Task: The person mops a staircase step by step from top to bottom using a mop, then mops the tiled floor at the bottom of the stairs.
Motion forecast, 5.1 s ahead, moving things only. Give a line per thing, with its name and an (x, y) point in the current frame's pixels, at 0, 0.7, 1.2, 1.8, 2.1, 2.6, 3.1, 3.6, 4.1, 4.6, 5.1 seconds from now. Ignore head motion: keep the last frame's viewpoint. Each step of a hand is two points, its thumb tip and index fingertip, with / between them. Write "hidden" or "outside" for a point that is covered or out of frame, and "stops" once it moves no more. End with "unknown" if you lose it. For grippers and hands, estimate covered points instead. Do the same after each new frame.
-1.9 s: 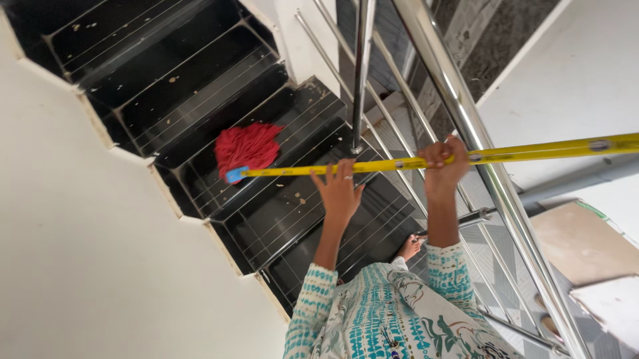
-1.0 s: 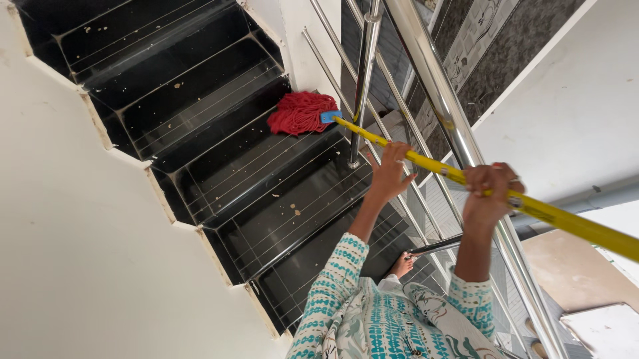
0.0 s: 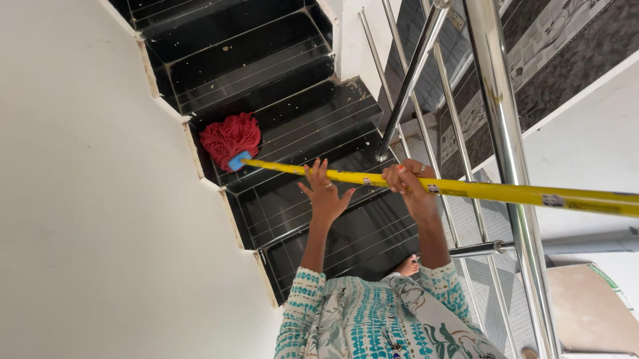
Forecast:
red string mop with yellow handle: (318, 173) (426, 158) (335, 157) (395, 136) (428, 138) (353, 154) (373, 149) (453, 148) (358, 172) (387, 152) (473, 153)
left hand: (352, 189)/(325, 162) (436, 178)/(444, 158) (354, 175)/(348, 152) (411, 160)/(399, 130) (438, 159)/(444, 142) (369, 173)/(365, 152) (402, 172)/(372, 142) (464, 173)/(466, 158) (375, 184)/(368, 171) (412, 175)/(392, 146) (485, 177)/(489, 154)
right hand: (402, 168)/(409, 187) (547, 190)/(549, 193) (430, 152)/(432, 167) (475, 152)/(472, 169) (529, 162)/(526, 180) (447, 151)/(445, 156) (455, 168)/(446, 164) (573, 176)/(566, 167) (467, 163)/(458, 163) (491, 168)/(477, 166) outside/(632, 179)

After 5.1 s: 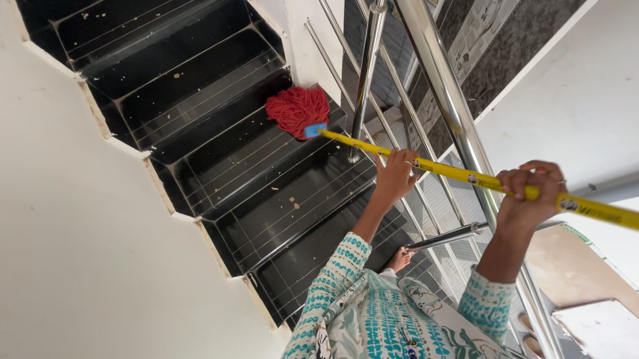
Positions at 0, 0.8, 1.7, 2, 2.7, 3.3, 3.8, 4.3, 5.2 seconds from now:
red string mop with yellow handle: (397, 158) (297, 186) (393, 168) (345, 183) (329, 206) (437, 207) (412, 246) (388, 254) (392, 275)
left hand: (416, 178)/(416, 154) (322, 193)/(304, 179) (413, 185)/(410, 170) (368, 198)/(363, 184) (351, 215)/(340, 199) (454, 220)/(452, 206) (424, 240)/(418, 230) (392, 245)/(387, 237) (404, 261)/(401, 260)
right hand: (543, 172)/(537, 175) (389, 164)/(380, 171) (521, 196)/(514, 197) (466, 203)/(456, 205) (439, 229)/(426, 232) (598, 264)/(584, 266) (542, 220)/(530, 226) (511, 234)/(502, 247) (613, 304)/(582, 312)

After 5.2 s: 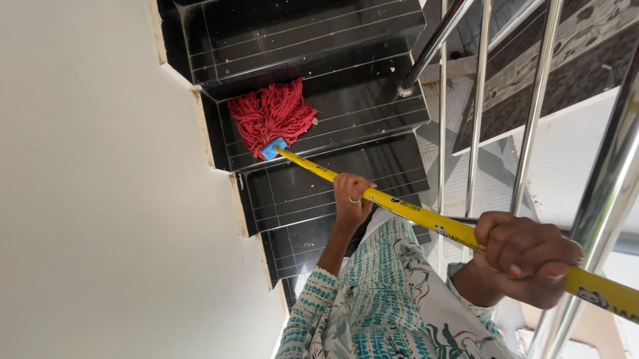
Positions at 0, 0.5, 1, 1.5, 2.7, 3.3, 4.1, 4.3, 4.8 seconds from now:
red string mop with yellow handle: (351, 186) (303, 159) (334, 148) (419, 150) (431, 154) (322, 151) (389, 147) (341, 148) (369, 139)
left hand: (374, 190)/(370, 186) (321, 166)/(319, 159) (354, 152)/(345, 146) (430, 170)/(435, 157) (446, 178)/(450, 164) (334, 165)/(333, 154) (398, 172)/(398, 160) (349, 165)/(348, 150) (379, 150)/(370, 134)
right hand: (565, 270)/(526, 272) (397, 235)/(389, 239) (418, 231)/(414, 239) (571, 239)/(543, 250) (608, 256)/(568, 265) (431, 200)/(418, 215) (494, 227)/(475, 244) (448, 197)/(437, 213) (441, 195)/(428, 215)

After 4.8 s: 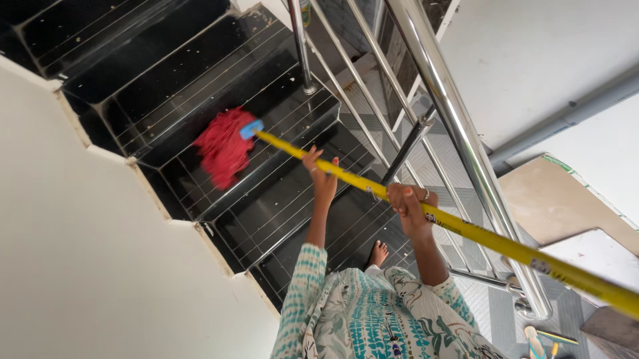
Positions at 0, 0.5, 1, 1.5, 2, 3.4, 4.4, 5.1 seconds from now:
red string mop with yellow handle: (321, 165) (355, 154) (296, 197) (401, 140) (335, 174) (330, 165) (370, 142) (275, 188)
left hand: (338, 161)/(321, 152) (375, 167)/(370, 155) (319, 195)/(296, 180) (417, 160)/(416, 140) (358, 182)/(349, 171) (347, 172)/(344, 161) (385, 156)/(383, 142) (292, 190)/(284, 183)
right hand: (408, 191)/(408, 214) (487, 185)/(479, 196) (402, 186)/(406, 208) (516, 197)/(503, 219) (476, 185)/(466, 198) (476, 189)/(467, 205) (494, 196)/(480, 217) (382, 184)/(382, 205)

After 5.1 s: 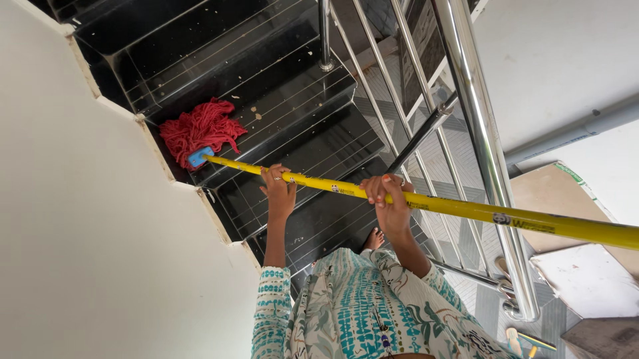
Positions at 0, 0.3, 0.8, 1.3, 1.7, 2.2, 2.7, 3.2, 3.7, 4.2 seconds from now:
red string mop with yellow handle: (279, 176) (327, 150) (411, 151) (309, 173) (306, 167) (421, 139) (359, 164) (292, 176) (386, 128) (358, 147)
left hand: (296, 180)/(288, 172) (340, 160)/(340, 148) (430, 171)/(428, 156) (333, 181)/(324, 169) (336, 174)/(314, 152) (435, 158)/(438, 147) (380, 178)/(377, 164) (326, 178)/(308, 164) (406, 145)/(400, 126) (388, 158)/(372, 146)
right hand: (388, 178)/(385, 200) (441, 189)/(432, 209) (593, 235)/(562, 251) (455, 186)/(447, 206) (446, 173)/(442, 196) (573, 224)/(557, 237) (543, 203)/(525, 224) (393, 198)/(397, 213) (496, 182)/(491, 205) (529, 151)/(521, 155)

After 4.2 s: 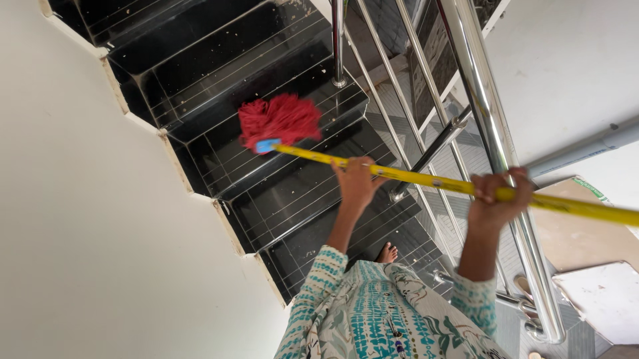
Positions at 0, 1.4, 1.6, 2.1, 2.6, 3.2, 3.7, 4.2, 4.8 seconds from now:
red string mop with yellow handle: (355, 167) (365, 165) (330, 184) (337, 171) (400, 160) (317, 196) (389, 176) (407, 165) (296, 192)
left hand: (386, 178)/(371, 165) (386, 175)/(382, 165) (347, 191)/(342, 179) (345, 178)/(344, 159) (413, 172)/(413, 162) (338, 195)/(329, 192) (414, 188)/(406, 180) (430, 174)/(420, 173) (314, 187)/(307, 191)
right hand: (520, 172)/(513, 175) (475, 188)/(467, 207) (432, 186)/(424, 205) (417, 196)/(422, 214) (497, 207)/(485, 222) (413, 195)/(412, 213) (494, 223)/(482, 242) (515, 220)/(500, 237) (378, 193)/(381, 212)

